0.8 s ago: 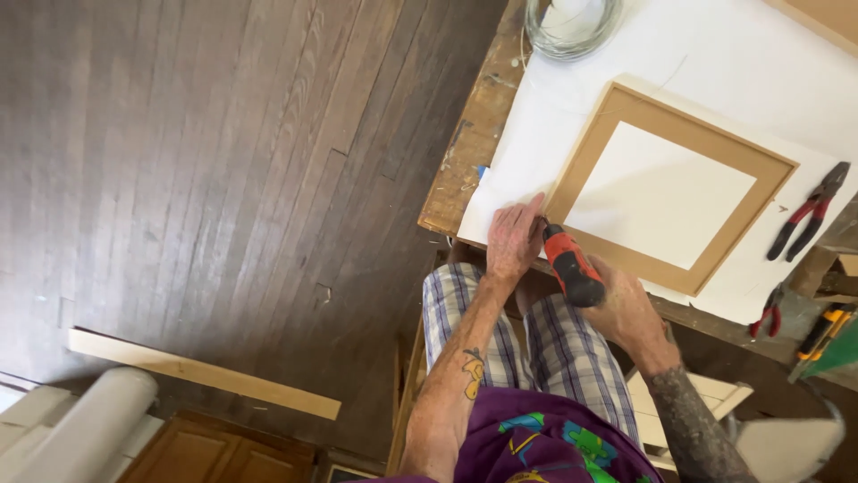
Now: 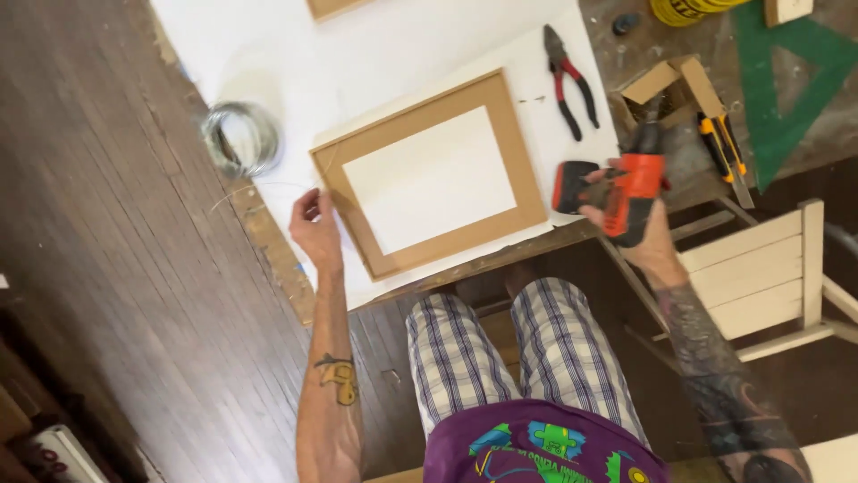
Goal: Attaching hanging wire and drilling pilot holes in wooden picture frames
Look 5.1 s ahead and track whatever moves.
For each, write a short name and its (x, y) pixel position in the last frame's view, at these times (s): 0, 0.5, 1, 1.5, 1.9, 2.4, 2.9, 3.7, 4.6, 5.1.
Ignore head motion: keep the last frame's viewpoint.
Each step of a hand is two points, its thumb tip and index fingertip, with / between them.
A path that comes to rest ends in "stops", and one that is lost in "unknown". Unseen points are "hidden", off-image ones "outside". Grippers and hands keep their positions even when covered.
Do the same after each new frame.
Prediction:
thin length of hanging wire: (346, 235) (390, 233) (422, 243) (431, 244) (445, 245) stops
small brass screw: (540, 98) (540, 98) (519, 107) (530, 185) (537, 214) (532, 217) (530, 217) (530, 217) (527, 209) (531, 209)
left hand: (328, 198)/(315, 193) (413, 180)/(415, 167) (487, 202)/(488, 180) (505, 208)/(509, 193) (525, 227)/(524, 216) (524, 226)/(526, 218) (526, 226)/(528, 217) (525, 225)/(528, 218) (526, 214)/(529, 209) (528, 212)/(527, 210)
right hand: (572, 217)/(597, 165) (593, 216)/(625, 172) (522, 110)/(519, 95) (528, 191)/(528, 181) (540, 214)/(544, 205) (536, 213)/(538, 206) (536, 215)/(540, 208) (531, 218)/(536, 211) (534, 204)/(540, 202) (556, 215)/(570, 206)

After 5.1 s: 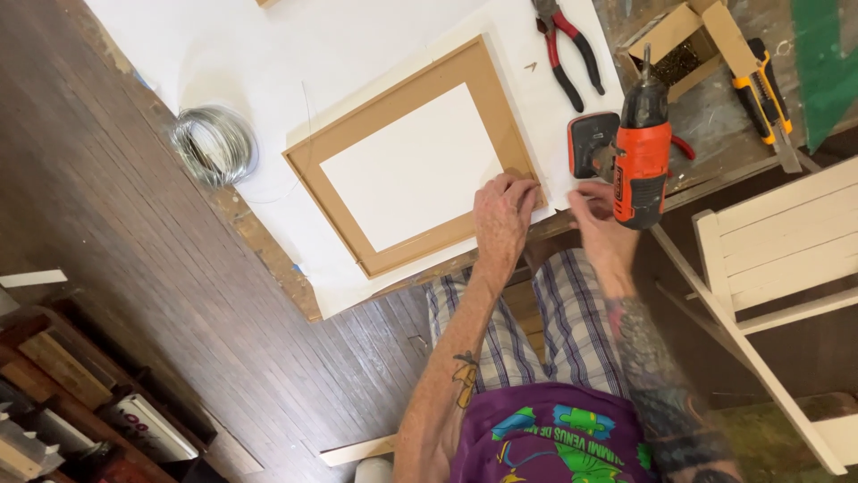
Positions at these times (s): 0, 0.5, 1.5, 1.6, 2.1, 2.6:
orange and black cordless drill: (639, 157) (639, 154) (579, 235) (580, 234) (575, 225) (580, 219)
right hand: (566, 194)/(583, 182) (585, 174)/(599, 181) (574, 272)/(587, 239) (572, 273)/(587, 239) (569, 266)/(584, 234) (574, 260)/(590, 229)

